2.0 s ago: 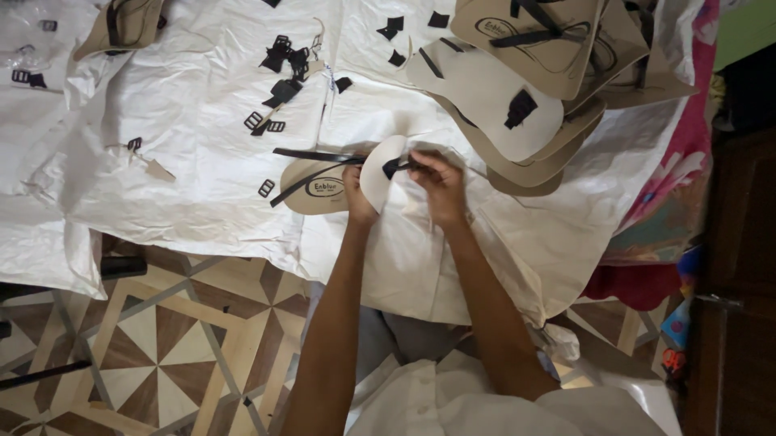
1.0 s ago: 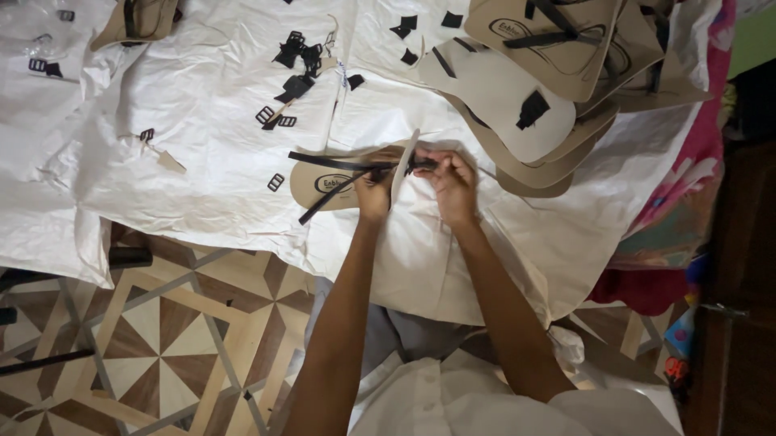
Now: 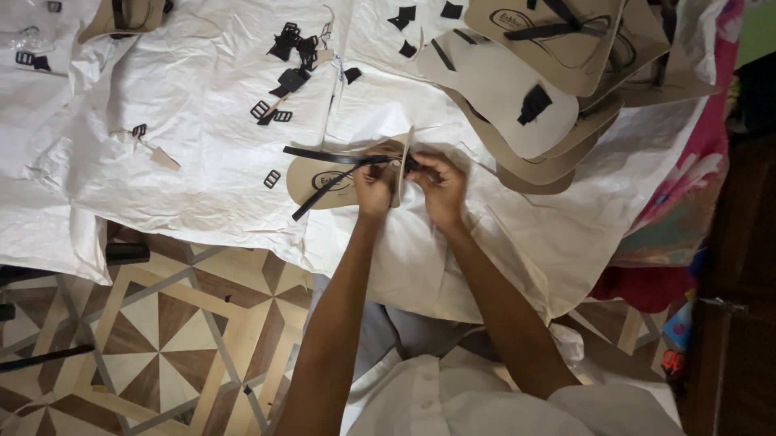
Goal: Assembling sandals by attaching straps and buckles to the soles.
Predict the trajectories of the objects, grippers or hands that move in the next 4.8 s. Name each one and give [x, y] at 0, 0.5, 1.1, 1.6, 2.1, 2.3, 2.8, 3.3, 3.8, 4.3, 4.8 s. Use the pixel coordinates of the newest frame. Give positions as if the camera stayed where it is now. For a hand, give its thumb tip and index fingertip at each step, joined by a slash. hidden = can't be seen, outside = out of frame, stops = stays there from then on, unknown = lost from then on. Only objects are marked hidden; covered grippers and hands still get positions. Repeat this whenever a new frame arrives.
left hand: [396, 163]/[392, 157] [399, 166]/[394, 160] [398, 165]/[396, 157] [392, 157]/[396, 156] [391, 155]/[393, 156] [391, 155]/[393, 156] [391, 154]/[392, 160] [389, 152]/[390, 157] [391, 153]/[391, 155] [383, 154]/[384, 158] [391, 145]/[393, 142]

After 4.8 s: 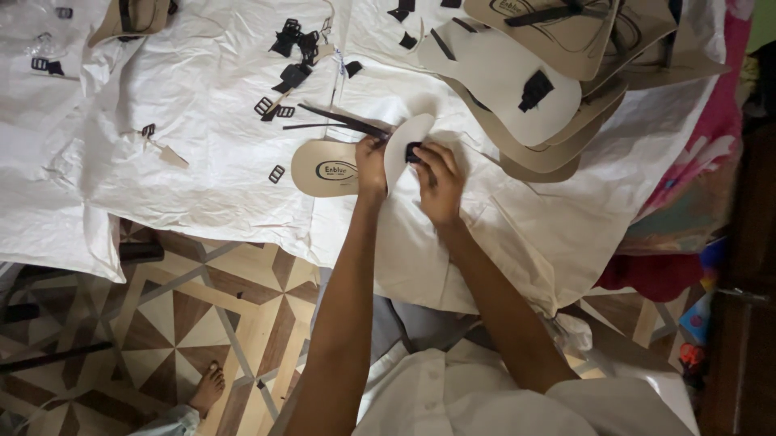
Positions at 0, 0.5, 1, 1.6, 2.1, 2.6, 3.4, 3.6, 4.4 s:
left hand: [391, 138]/[393, 135] [399, 135]/[403, 134] [397, 134]/[402, 132] [397, 152]/[397, 143] [389, 143]/[385, 155] [397, 152]/[398, 151] [383, 146]/[385, 151] stops
right hand: [415, 163]/[417, 148] [416, 163]/[422, 152] [408, 165]/[422, 159] [406, 170]/[421, 140] [408, 185]/[407, 157] [412, 187]/[411, 165] [408, 178]/[400, 165] [407, 177]/[402, 169] [409, 170]/[409, 159]

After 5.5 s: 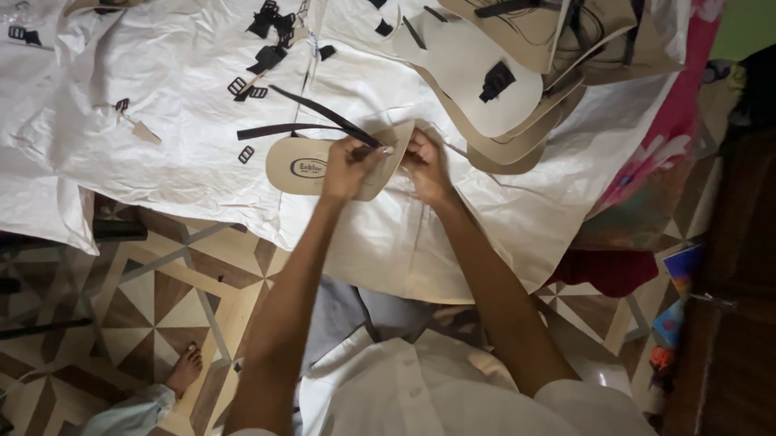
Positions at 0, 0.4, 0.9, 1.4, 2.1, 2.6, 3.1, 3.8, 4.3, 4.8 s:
tan sandal with black straps: [336, 165] [323, 129] [321, 142] [324, 140] [331, 129] [371, 124] [367, 141] [362, 141] [365, 146] [360, 143]
left hand: [382, 151]/[380, 150] [374, 170]/[377, 157] [391, 176]/[387, 155] [366, 179]/[366, 161] [356, 154]/[343, 129] [369, 138]/[363, 105] [361, 116]/[354, 87] [350, 102]/[346, 93] [342, 108]/[348, 100] [330, 105]/[342, 100]
right hand: [393, 160]/[392, 135] [407, 149]/[398, 130] [398, 170]/[386, 156] [409, 148]/[404, 158] [416, 136]/[408, 158] [419, 134]/[428, 87] [408, 148]/[405, 98] [411, 146]/[395, 118] [401, 136]/[400, 125] [385, 120]/[392, 115]

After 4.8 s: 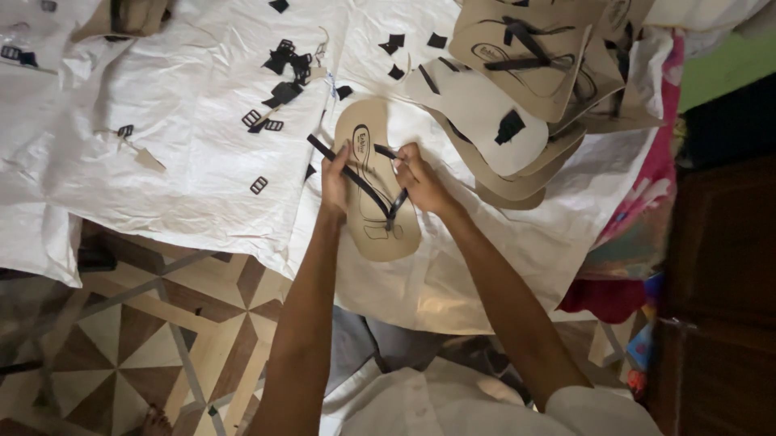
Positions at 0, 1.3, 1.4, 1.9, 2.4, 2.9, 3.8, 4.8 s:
left hand: [348, 147]/[358, 142] [345, 145]/[350, 139] [343, 144]/[349, 138] [342, 146]/[346, 139] [347, 151]/[347, 139] [351, 150]/[342, 134] stops
right hand: [398, 161]/[405, 157] [373, 198]/[376, 193] [366, 202]/[369, 197] [349, 191]/[358, 193] [353, 193]/[359, 191] [353, 196]/[356, 174] [371, 194]/[416, 159] [407, 157]/[400, 142]

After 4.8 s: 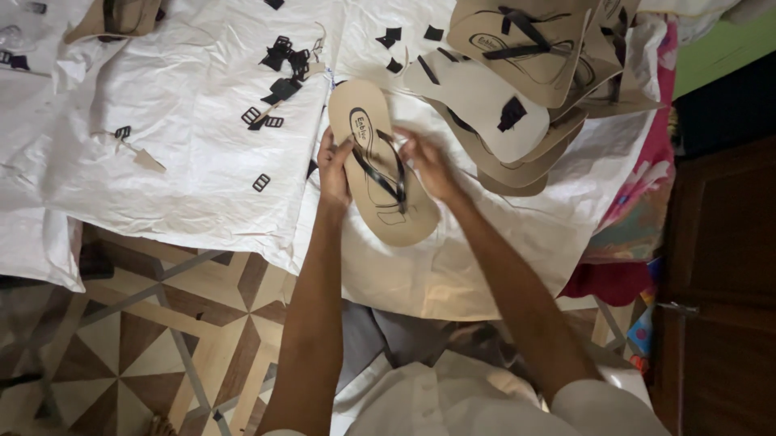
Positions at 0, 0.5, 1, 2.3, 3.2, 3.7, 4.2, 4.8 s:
tan sandal with black straps: [380, 165] [380, 165] [380, 161] [525, 74] stops
tan sandal with black straps: [118, 17] [118, 17] [118, 17] [118, 17] [158, 10] [174, 18] [191, 28] [203, 24]
left hand: [350, 141]/[343, 121] [343, 140]/[346, 128] [338, 142]/[340, 130] [455, 69]/[415, 28] [146, 58]/[87, 21] unknown
right hand: [406, 147]/[399, 132] [412, 143]/[411, 135] [412, 148]/[414, 134] [414, 155]/[424, 140] stops

